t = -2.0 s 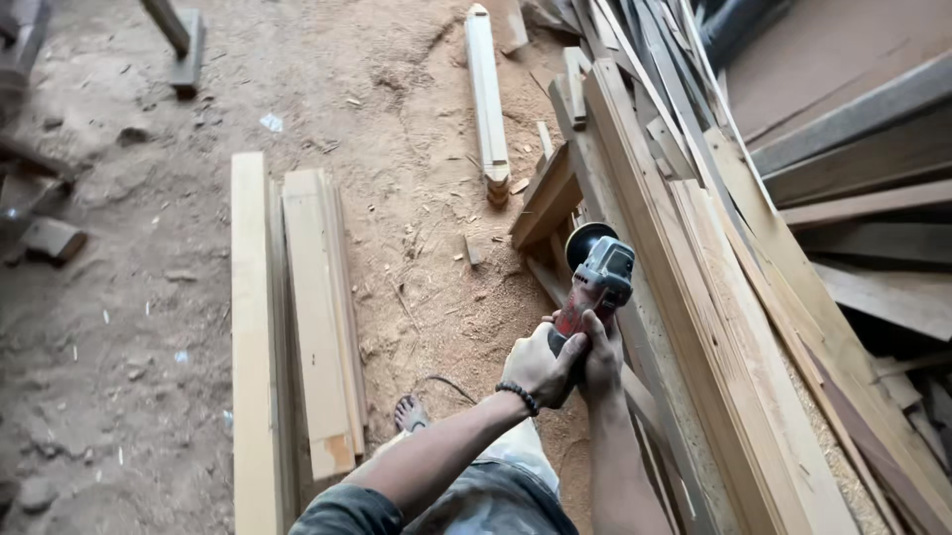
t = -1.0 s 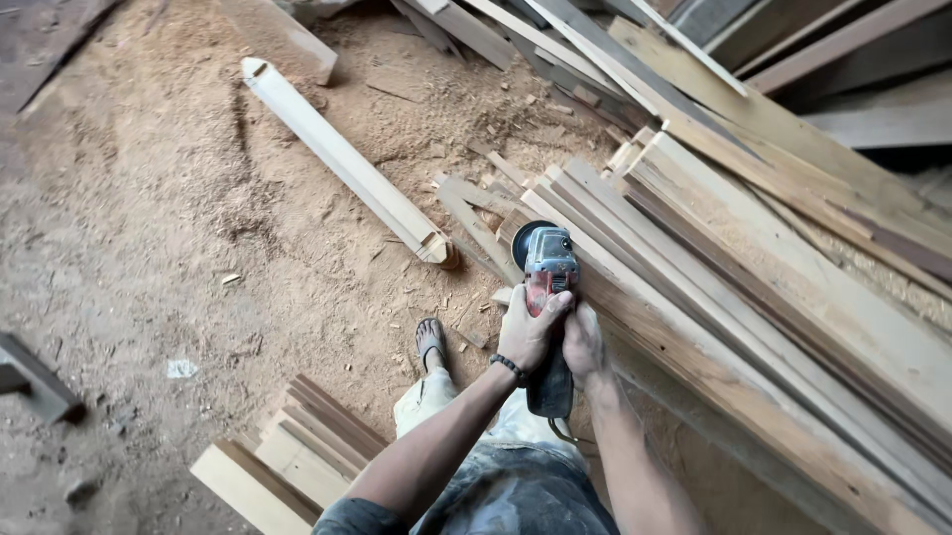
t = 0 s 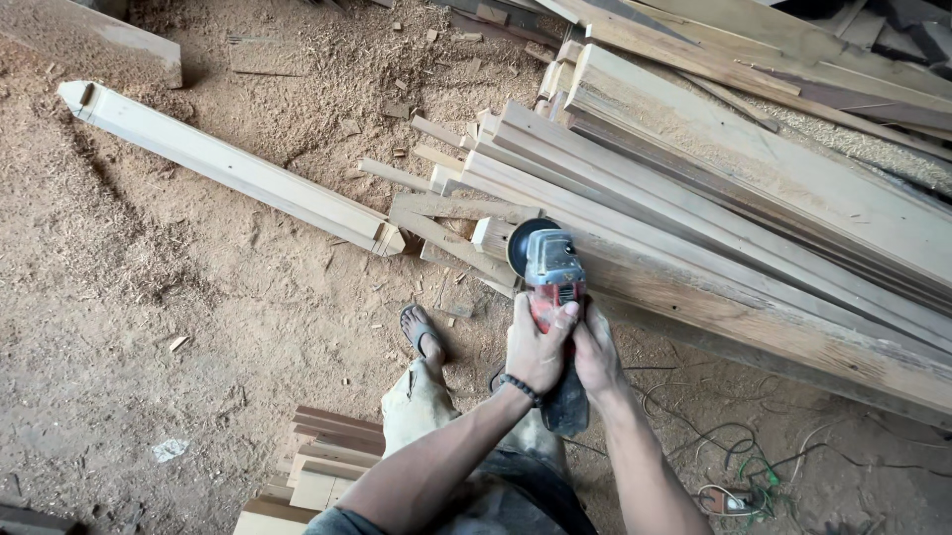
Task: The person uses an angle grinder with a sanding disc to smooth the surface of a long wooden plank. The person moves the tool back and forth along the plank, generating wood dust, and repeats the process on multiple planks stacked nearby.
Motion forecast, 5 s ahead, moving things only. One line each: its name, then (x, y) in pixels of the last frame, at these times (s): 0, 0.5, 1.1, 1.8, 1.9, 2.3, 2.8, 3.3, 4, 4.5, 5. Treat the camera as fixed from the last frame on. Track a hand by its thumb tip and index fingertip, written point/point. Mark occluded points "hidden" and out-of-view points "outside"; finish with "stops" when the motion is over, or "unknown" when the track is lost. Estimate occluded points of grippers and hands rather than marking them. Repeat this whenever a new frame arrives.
red and grey angle grinder: (553, 303) (586, 312) (686, 357) (608, 322) (586, 313) (664, 346) (747, 387) (812, 407) (793, 395) (741, 365) (865, 417)
left hand: (576, 308)/(546, 313) (606, 318)/(575, 323) (714, 366)/(672, 364) (630, 330)/(597, 336) (603, 317)/(575, 322) (686, 355)/(649, 358) (775, 402)/(731, 401) (852, 424)/(798, 419) (823, 408)/(775, 403) (763, 375)/(722, 377) (895, 434)/(846, 430)
right hand: (570, 316)/(555, 307) (605, 320)/(587, 313) (709, 365)/(687, 358) (626, 334)/(608, 328) (604, 322)/(589, 316) (686, 357)/(664, 350) (767, 404)/(743, 387) (829, 423)/(800, 406) (821, 407)/(791, 392) (767, 375)/(740, 368) (893, 435)/(861, 425)

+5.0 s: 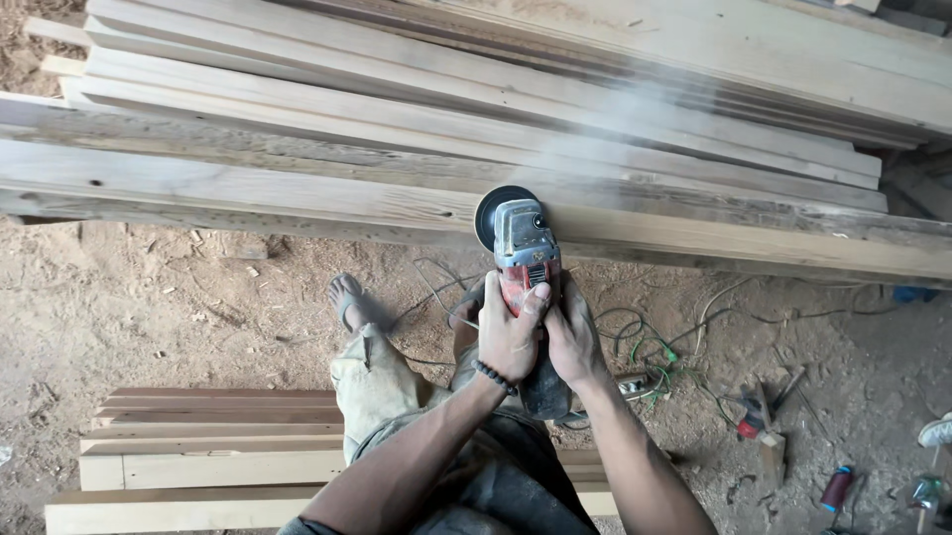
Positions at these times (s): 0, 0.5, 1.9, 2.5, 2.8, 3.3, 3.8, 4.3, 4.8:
red and grey angle grinder: (528, 278) (642, 289) (559, 280) (734, 299) (786, 302) (828, 310) (697, 288) (771, 290) (881, 304)
left hand: (545, 291)/(517, 299) (668, 304)/(627, 305) (578, 289)/(550, 300) (764, 312)/(720, 315) (818, 318)/(769, 319) (878, 329)/(814, 325) (723, 295)/(683, 302) (801, 304)/(754, 308) (917, 316)/(862, 319)
right hand: (552, 293)/(539, 288) (665, 301)/(649, 288) (582, 290)/(567, 285) (757, 311)/(734, 295) (809, 320)/(784, 298) (850, 326)/(822, 310) (724, 294)/(698, 287) (802, 298)/(770, 290) (908, 316)/(874, 303)

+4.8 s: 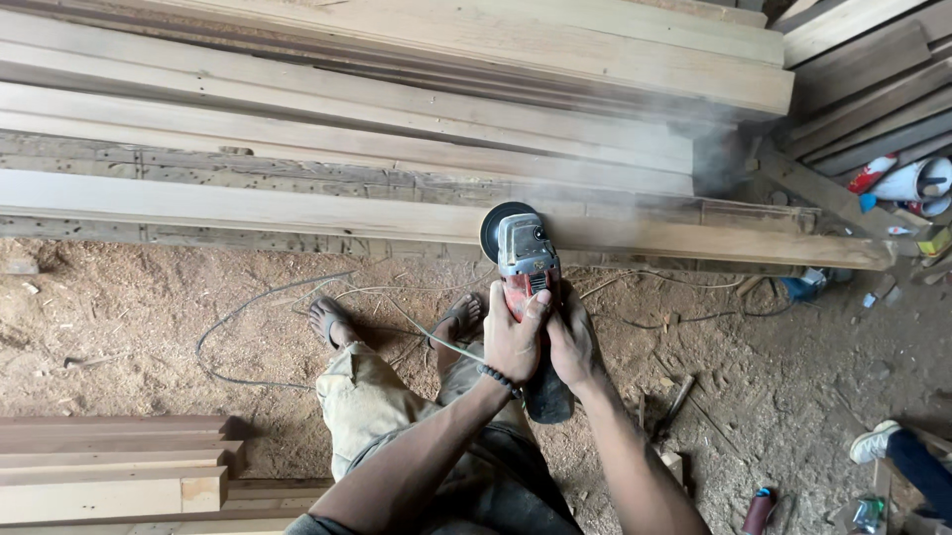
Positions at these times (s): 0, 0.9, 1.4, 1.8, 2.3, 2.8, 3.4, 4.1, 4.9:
red and grey angle grinder: (530, 287) (548, 287) (429, 277) (577, 291) (691, 299) (771, 307) (614, 289) (747, 297) (870, 313)
left hand: (546, 298)/(520, 307) (568, 304)/(538, 311) (443, 284)/(431, 295) (599, 304)/(568, 312) (721, 314)/(679, 321) (817, 328)/(756, 324) (632, 295)/(600, 304) (786, 312)/(737, 317) (923, 331)/(858, 330)
right hand: (550, 299)/(542, 287) (564, 297)/(558, 280) (443, 279)/(438, 275) (600, 306)/(587, 292) (710, 314)/(691, 302) (790, 328)/(768, 317) (635, 291)/(614, 283) (772, 315)/(753, 300) (890, 330)/(860, 319)

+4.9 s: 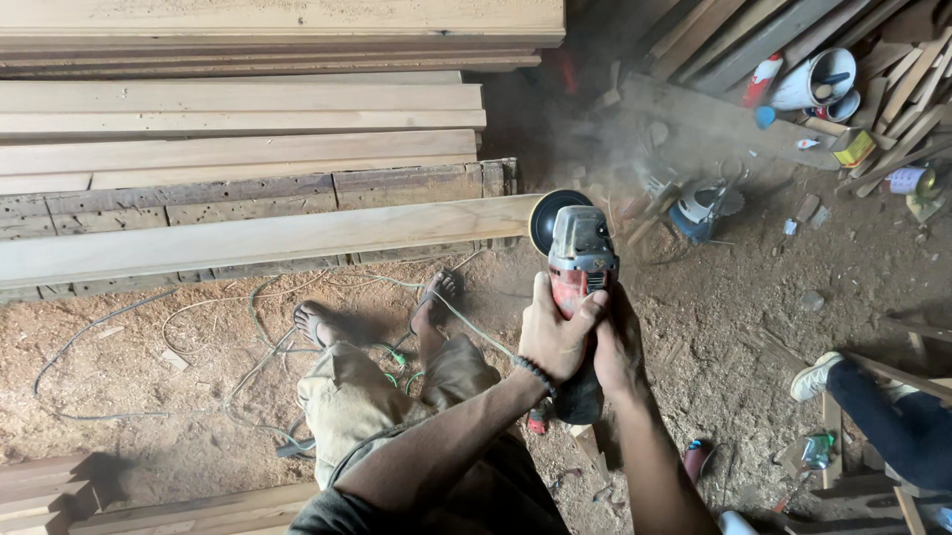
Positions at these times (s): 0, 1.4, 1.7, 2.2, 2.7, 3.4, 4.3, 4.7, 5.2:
red and grey angle grinder: (577, 282) (99, 302) outside outside outside outside outside outside outside
long pale wooden plank: (253, 241) (253, 241) (253, 241) outside outside outside outside stops
left hand: (604, 303)/(564, 306) (108, 310)/(147, 316) outside (12, 277)/outside (217, 300)/(188, 199) (132, 285)/(107, 218) outside outside outside
right hand: (604, 299)/(590, 286) (70, 305)/(102, 304) outside outside outside outside outside outside outside

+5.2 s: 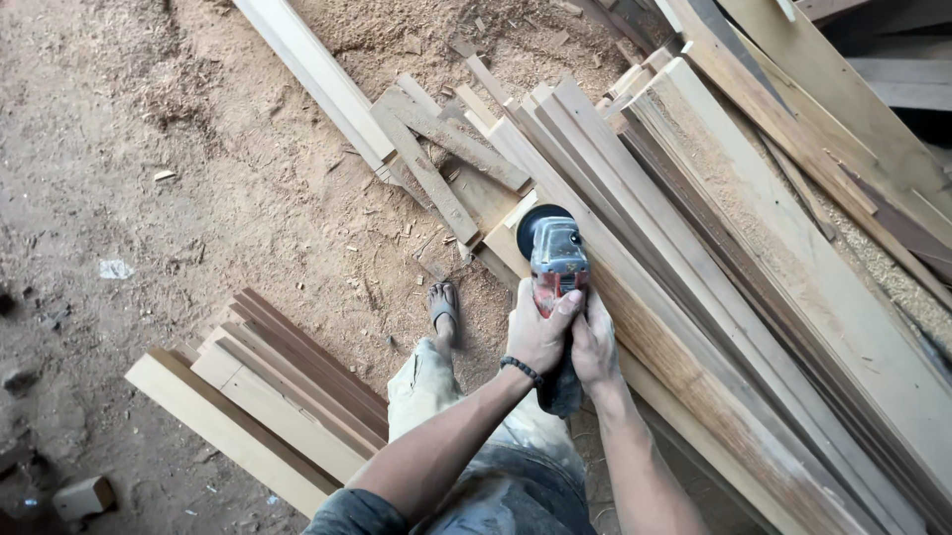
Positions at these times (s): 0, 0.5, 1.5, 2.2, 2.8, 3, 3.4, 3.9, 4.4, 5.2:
red and grey angle grinder: (558, 287) (564, 289) (558, 303) (641, 393) (612, 355) (576, 311) (544, 299) (625, 388) (690, 463) (657, 418)
left hand: (583, 295)/(552, 297) (586, 304)/(551, 306) (578, 319)/(549, 316) (670, 421)/(628, 404) (639, 377)/(600, 366) (600, 325)/(566, 323) (562, 312)/(533, 314) (649, 410)/(613, 400) (721, 495)/(677, 473) (683, 445)/(645, 426)
right hand: (575, 299)/(563, 289) (579, 309)/(571, 296) (576, 321)/(565, 316) (652, 417)/(643, 402) (625, 378)/(614, 363) (590, 332)/(581, 324) (561, 321)/(554, 313) (638, 413)/(624, 395) (702, 490)/(686, 468) (670, 438)/(656, 423)

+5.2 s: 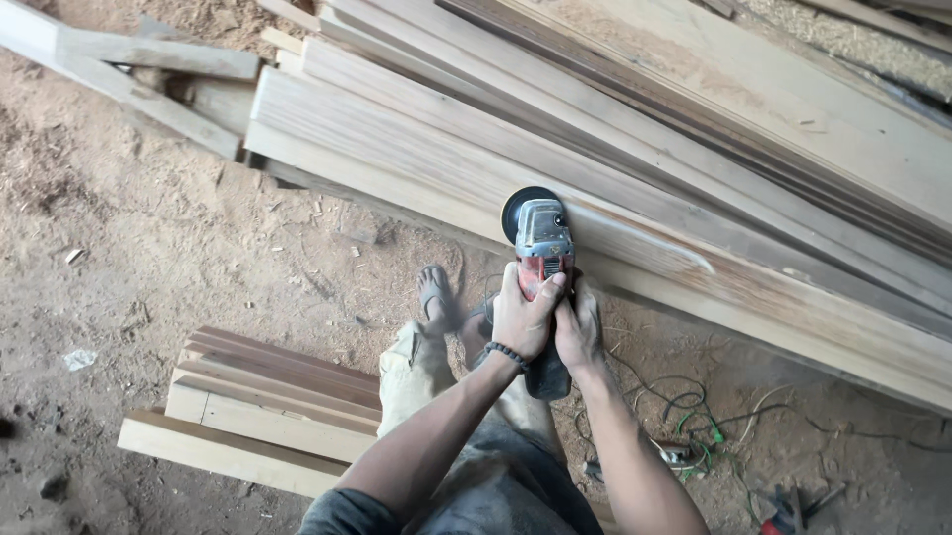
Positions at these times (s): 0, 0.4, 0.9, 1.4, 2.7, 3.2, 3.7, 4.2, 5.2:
red and grey angle grinder: (543, 270) (492, 235) (661, 306) (770, 359) (733, 333) (863, 390) (815, 375) (726, 329) outside
left hand: (563, 281)/(537, 284) (508, 237)/(488, 250) (692, 318)/(651, 320) (810, 384)/(754, 368) (768, 349)/(721, 350) (911, 412)/(849, 398) (856, 394)/(800, 387) (758, 338)/(711, 339) outside/(946, 442)
right hand: (562, 284)/(557, 278) (517, 245)/(511, 244) (682, 322)/(664, 315) (780, 378)/(765, 359) (756, 350)/(734, 339) (883, 406)/(859, 388) (841, 389)/(810, 374) (753, 340)/(726, 326) outside

